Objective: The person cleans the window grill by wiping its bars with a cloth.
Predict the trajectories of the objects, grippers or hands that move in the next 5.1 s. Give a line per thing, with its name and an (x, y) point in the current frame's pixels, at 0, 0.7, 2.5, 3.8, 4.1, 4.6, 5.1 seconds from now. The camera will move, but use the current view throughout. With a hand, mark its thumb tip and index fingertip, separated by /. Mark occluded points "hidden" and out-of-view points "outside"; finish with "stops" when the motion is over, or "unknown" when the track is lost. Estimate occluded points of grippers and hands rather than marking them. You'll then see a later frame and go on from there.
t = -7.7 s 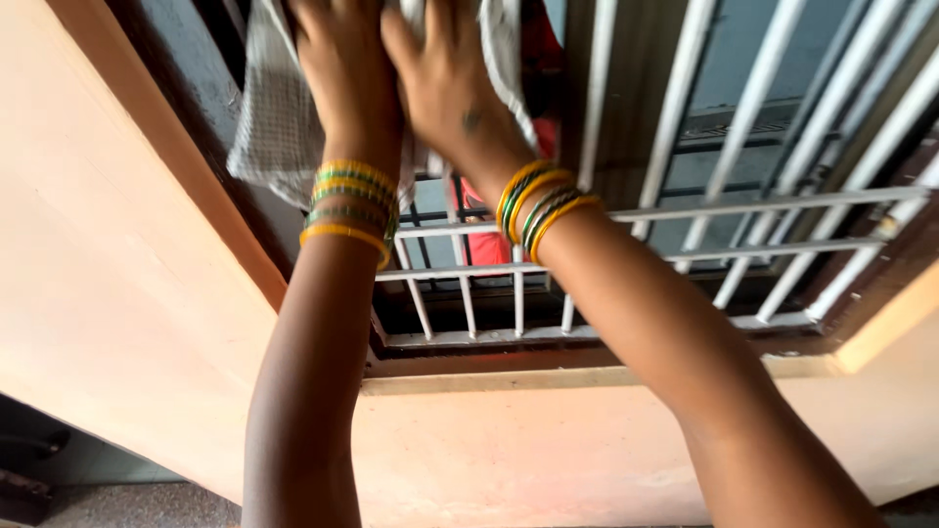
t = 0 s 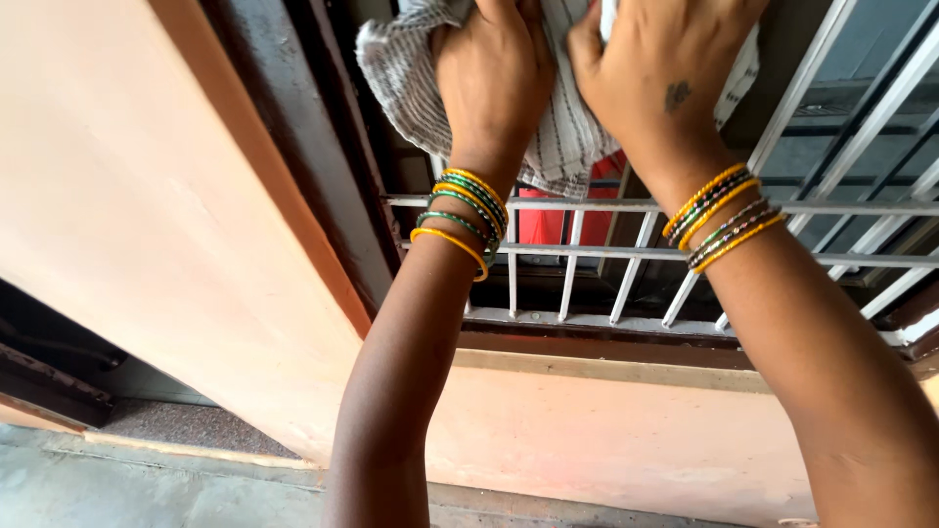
white and grey checked cloth: (558, 95) (562, 186) outside (508, 145) (544, 152) outside outside
left hand: (529, 7)/outside (516, 184)/(495, 149) outside (469, 163)/(445, 136) (502, 98)/(490, 73) unknown

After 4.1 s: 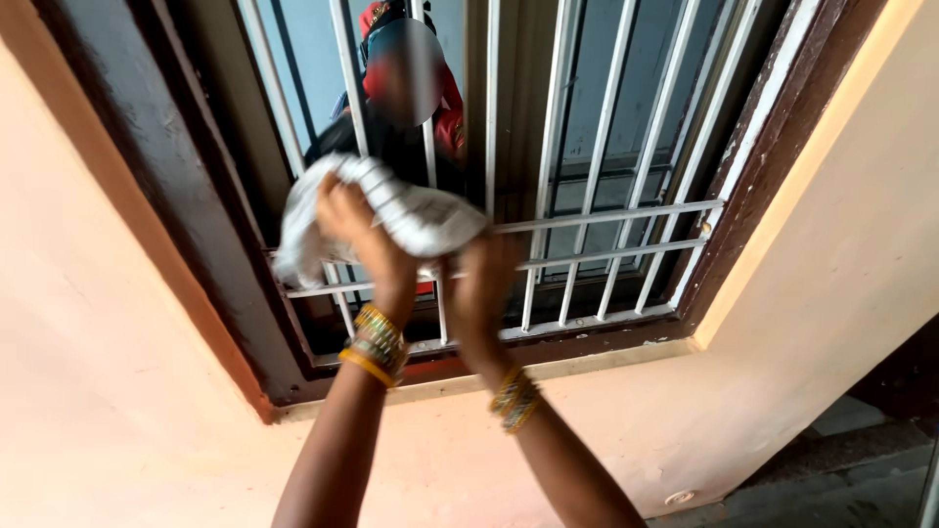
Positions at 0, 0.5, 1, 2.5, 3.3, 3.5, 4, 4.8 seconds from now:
white and grey checked cloth: (389, 216) (740, 62) (692, 95) (651, 158) stops
right hand: (446, 251)/(461, 225) (775, 30)/(844, 4) (706, 115)/(730, 115) (679, 167)/(697, 158) (677, 168)/(696, 162) stops

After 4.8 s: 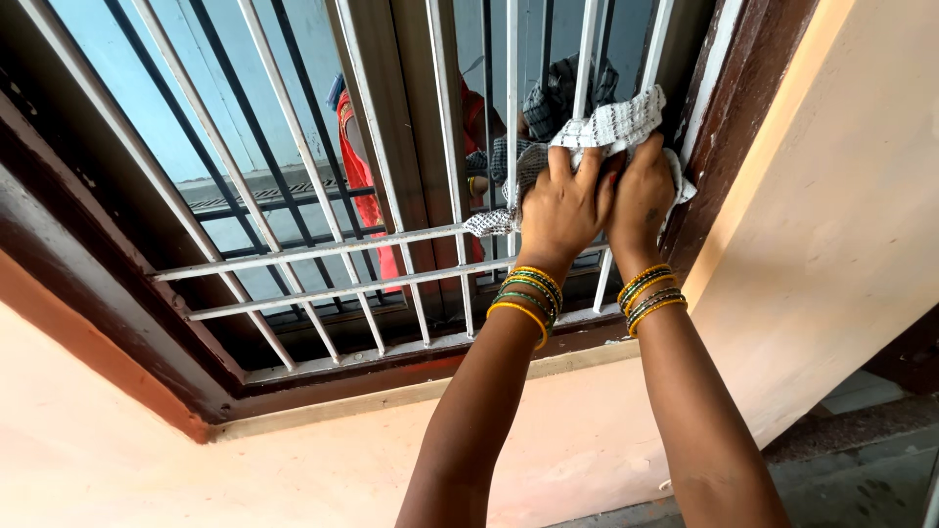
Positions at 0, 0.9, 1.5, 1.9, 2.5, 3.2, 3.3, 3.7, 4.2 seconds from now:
white and grey checked cloth: (594, 138) (584, 159) (591, 134) (637, 56) (586, 128) (570, 213) (576, 230) (583, 229) (576, 243)
left hand: (612, 176)/(595, 140) (591, 199)/(572, 181) (600, 167)/(574, 129) (635, 10)/outside (632, 112)/(612, 86) (598, 230)/(601, 196) (588, 251)/(596, 221) (586, 256)/(586, 243) (584, 272)/(580, 273)
right hand: (619, 150)/(637, 146) (591, 182)/(622, 147) (608, 158)/(651, 129) (673, 13)/outside (626, 126)/(639, 81) (624, 247)/(620, 230) (621, 251)/(617, 236) (611, 257)/(610, 244) (595, 275)/(599, 258)

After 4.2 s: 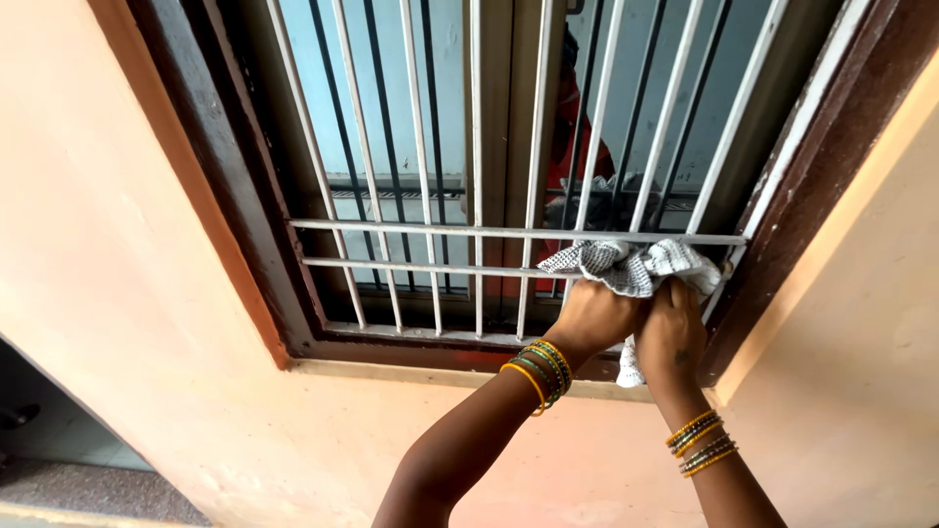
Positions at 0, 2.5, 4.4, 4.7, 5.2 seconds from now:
white and grey checked cloth: (634, 268) (329, 76) (567, 78) (568, 111) (560, 171)
left hand: (635, 296)/(631, 297) (402, 11)/(402, 26) (531, 79)/(522, 76) (557, 56)/(535, 55) (561, 203)/(541, 195)
right hand: (646, 303)/(654, 287) (466, 5)/(480, 10) (617, 41)/(617, 60) (614, 53)/(624, 56) (599, 172)/(627, 139)

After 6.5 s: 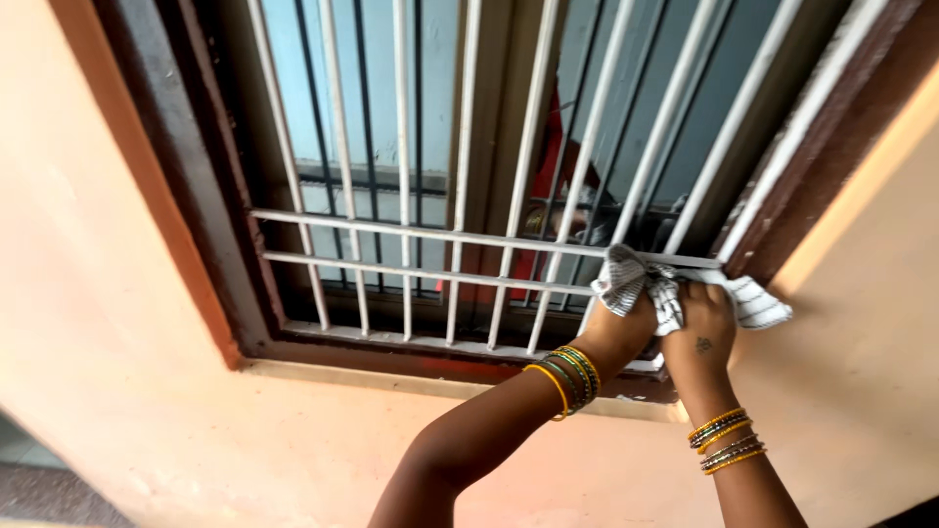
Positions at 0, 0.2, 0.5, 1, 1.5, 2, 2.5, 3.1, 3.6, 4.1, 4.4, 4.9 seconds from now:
white and grey checked cloth: (663, 290) (670, 288) (626, 284) (419, 282) (324, 268) (359, 277) (580, 293) (691, 256) (664, 267) (506, 256) (382, 247) (283, 287)
left hand: (647, 297)/(649, 292) (643, 302)/(648, 290) (608, 308)/(622, 283) (403, 313)/(415, 296) (327, 286)/(330, 273) (389, 297)/(370, 271) (574, 323)/(584, 297) (714, 275)/(727, 239) (681, 299)/(692, 274) (529, 305)/(534, 274) (407, 286)/(414, 259) (268, 315)/(266, 297)
right hand: (669, 298)/(674, 290) (665, 296)/(668, 297) (626, 294)/(639, 288) (411, 293)/(425, 281) (336, 276)/(340, 266) (397, 290)/(392, 273) (636, 327)/(620, 294) (727, 258)/(731, 240) (692, 278)/(690, 249) (523, 284)/(516, 253) (374, 267)/(363, 234) (324, 322)/(335, 302)

